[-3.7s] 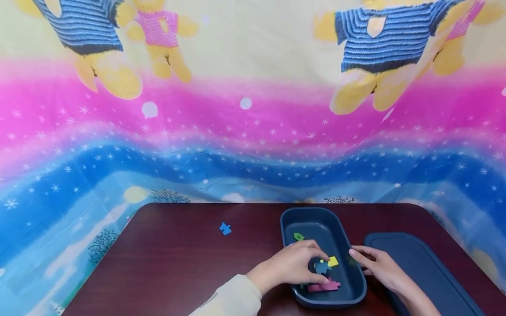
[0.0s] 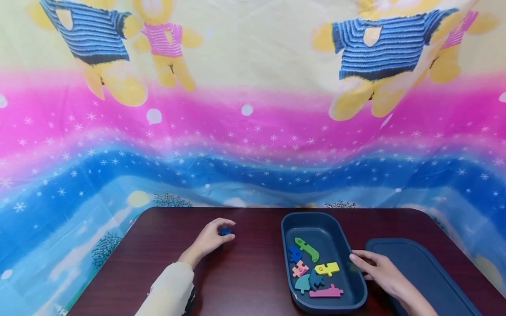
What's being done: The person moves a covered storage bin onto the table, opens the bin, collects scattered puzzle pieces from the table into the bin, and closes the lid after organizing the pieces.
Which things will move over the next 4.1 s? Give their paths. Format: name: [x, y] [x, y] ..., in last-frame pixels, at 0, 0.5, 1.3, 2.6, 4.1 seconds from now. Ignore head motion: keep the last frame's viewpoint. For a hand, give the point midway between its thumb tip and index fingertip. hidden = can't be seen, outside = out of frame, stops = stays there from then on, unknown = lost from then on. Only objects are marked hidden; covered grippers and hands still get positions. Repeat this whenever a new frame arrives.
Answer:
light blue puzzle piece: [225, 232] [226, 232] [225, 233] [235, 224] [264, 228]
left hand: [236, 230] [234, 231] [234, 234] [243, 224] [274, 229]

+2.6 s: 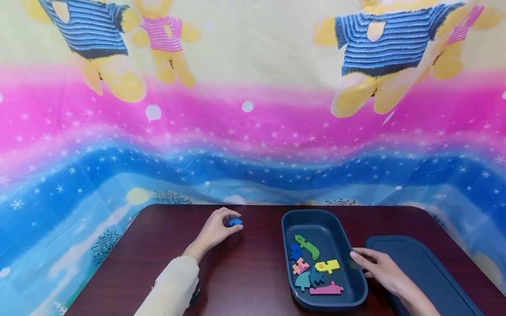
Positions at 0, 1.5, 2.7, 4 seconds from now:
light blue puzzle piece: [235, 222] [265, 226] [302, 239] hidden
left hand: [243, 222] [275, 227] [312, 241] [322, 251]

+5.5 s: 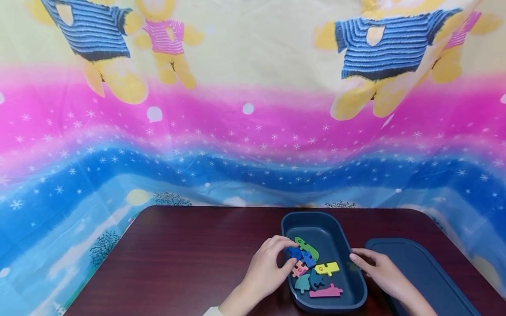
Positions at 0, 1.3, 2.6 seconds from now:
left hand: [302, 254] [292, 260] [282, 252]
right hand: [354, 252] [385, 239] [404, 237]

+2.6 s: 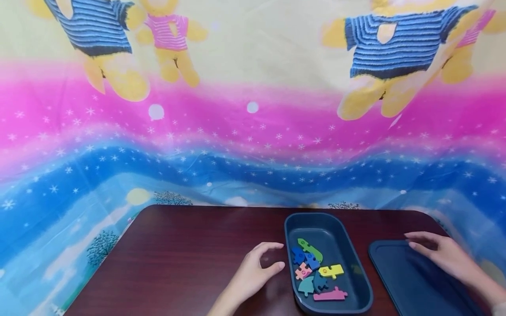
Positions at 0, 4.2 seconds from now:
dark blue bin lid: [425, 280] [436, 271]
right hand: [410, 240] [453, 218]

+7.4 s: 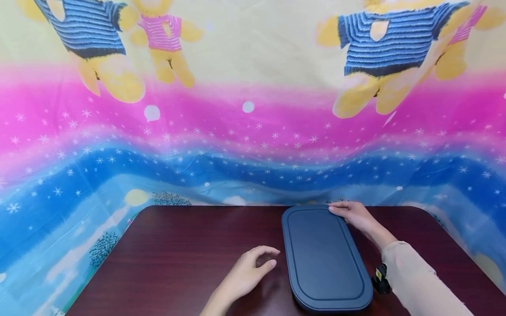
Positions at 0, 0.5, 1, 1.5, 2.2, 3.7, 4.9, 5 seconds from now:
left hand: [280, 258] [280, 258] [281, 259] [286, 265] [292, 269] [295, 272] [290, 243] [289, 241]
right hand: [332, 208] [333, 211] [332, 212] [341, 215] [354, 236] [360, 259] [351, 235] [351, 233]

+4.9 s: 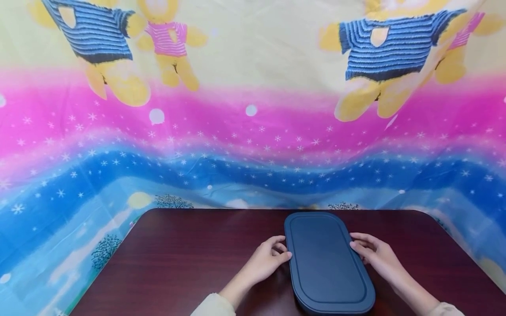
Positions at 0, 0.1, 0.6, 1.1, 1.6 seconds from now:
left hand: [292, 246] [291, 243] [290, 229] [290, 221] [291, 222]
right hand: [353, 238] [353, 236] [348, 226] [342, 220] [342, 222]

